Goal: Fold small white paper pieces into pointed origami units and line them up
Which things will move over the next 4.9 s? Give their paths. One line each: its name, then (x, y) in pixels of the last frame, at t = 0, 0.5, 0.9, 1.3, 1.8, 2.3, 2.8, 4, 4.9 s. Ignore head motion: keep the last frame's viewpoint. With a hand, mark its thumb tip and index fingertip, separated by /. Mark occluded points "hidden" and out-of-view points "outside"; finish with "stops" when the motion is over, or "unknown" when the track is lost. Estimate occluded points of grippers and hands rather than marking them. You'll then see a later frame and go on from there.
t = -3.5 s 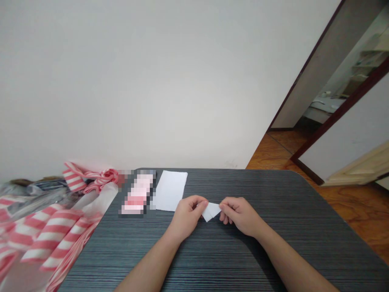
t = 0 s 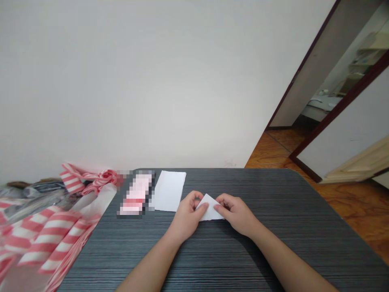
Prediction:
left hand: (209, 203)/(206, 202) (211, 206)/(212, 210) (211, 205)/(212, 209) (209, 203)/(211, 208) (211, 204)/(213, 208) (215, 212)/(215, 196) (210, 205)/(212, 205) (211, 207)/(211, 205) (205, 200)/(208, 201)
right hand: (216, 207)/(216, 210) (218, 206)/(217, 211) (218, 207)/(215, 209) (218, 216)/(215, 204) (220, 212)/(218, 217) (222, 202)/(222, 206) (222, 203)/(219, 199) (219, 207)/(223, 215) (223, 200)/(225, 209)

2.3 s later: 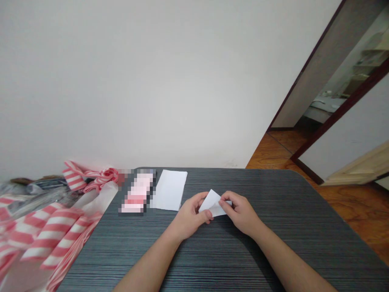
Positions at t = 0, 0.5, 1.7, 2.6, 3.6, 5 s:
left hand: (215, 212)/(215, 196) (210, 205)/(212, 205) (211, 206)/(211, 205) (205, 200)/(208, 201) (202, 197)/(201, 190) (207, 201)/(206, 202)
right hand: (222, 202)/(221, 206) (221, 203)/(219, 199) (219, 207)/(222, 215) (223, 201)/(225, 210) (227, 197)/(221, 205) (221, 204)/(217, 202)

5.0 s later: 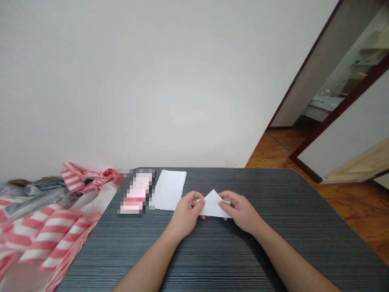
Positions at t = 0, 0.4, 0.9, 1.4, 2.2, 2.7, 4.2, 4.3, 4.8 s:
folded white paper: (213, 205) (212, 207) (210, 204) (209, 203) (210, 196) (211, 196) (209, 199) stops
right hand: (220, 204)/(216, 201) (218, 207)/(214, 200) (225, 208)/(212, 207) (220, 212)/(213, 209) (222, 201)/(218, 206) (223, 201)/(223, 211) (219, 203)/(221, 214) stops

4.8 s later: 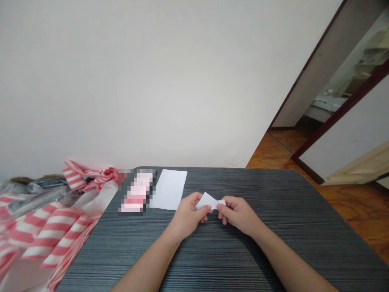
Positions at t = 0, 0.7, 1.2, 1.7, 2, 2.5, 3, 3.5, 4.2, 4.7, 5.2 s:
left hand: (211, 206)/(209, 206) (213, 209)/(212, 207) (213, 209)/(211, 208) (211, 204)/(210, 203) (210, 202)/(209, 201) (207, 199)/(207, 201) (207, 203)/(209, 201) (207, 204)/(209, 204) (211, 207)/(213, 210) stops
right hand: (218, 205)/(221, 215) (218, 212)/(218, 218) (216, 211)/(218, 217) (218, 206)/(221, 214) (220, 205)/(222, 213) (222, 201)/(225, 210) (220, 205)/(217, 198) (220, 206)/(218, 202) (220, 205)/(217, 207) (221, 205)/(214, 201) (220, 203)/(217, 209)

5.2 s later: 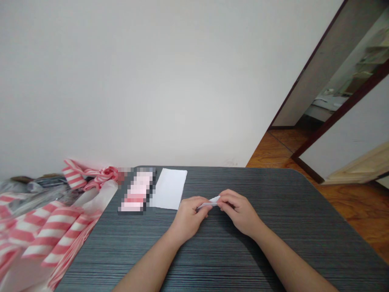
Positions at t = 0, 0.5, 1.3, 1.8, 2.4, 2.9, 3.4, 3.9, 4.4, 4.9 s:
folded white paper: (209, 203) (209, 203) (208, 204) (208, 208) (208, 212) (205, 218) (206, 217) (206, 217) (207, 211) (217, 208)
left hand: (211, 205)/(214, 211) (212, 206)/(214, 212) (211, 205)/(212, 205) (213, 206)/(216, 213) (212, 206)/(216, 214) (213, 205)/(215, 213) (213, 206)/(215, 214) (214, 208)/(216, 215) (201, 192)/(209, 195) (214, 208)/(219, 211)
right hand: (221, 203)/(218, 208) (221, 201)/(219, 207) (220, 204)/(222, 212) (219, 207)/(219, 213) (221, 208)/(216, 209) (222, 209)/(216, 215) (222, 206)/(217, 210) (220, 211)/(219, 218) (224, 204)/(225, 212) (218, 209)/(220, 218)

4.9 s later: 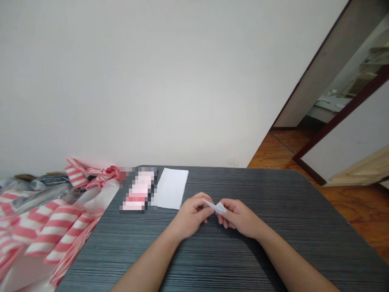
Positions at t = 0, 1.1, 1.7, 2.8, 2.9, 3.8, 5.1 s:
folded white paper: (217, 208) (212, 203) (213, 206) (210, 207) (210, 205) (210, 202) (209, 206)
left hand: (214, 208)/(219, 211) (206, 206)/(217, 202) (207, 208)/(218, 207) (214, 208)/(216, 216) (212, 206)/(216, 212) (212, 203)/(217, 209) (212, 205)/(213, 207)
right hand: (217, 209)/(220, 218) (224, 202)/(223, 200) (222, 208)/(225, 208) (221, 207)/(219, 211) (223, 204)/(219, 201) (222, 205)/(218, 205) (220, 206)/(220, 211)

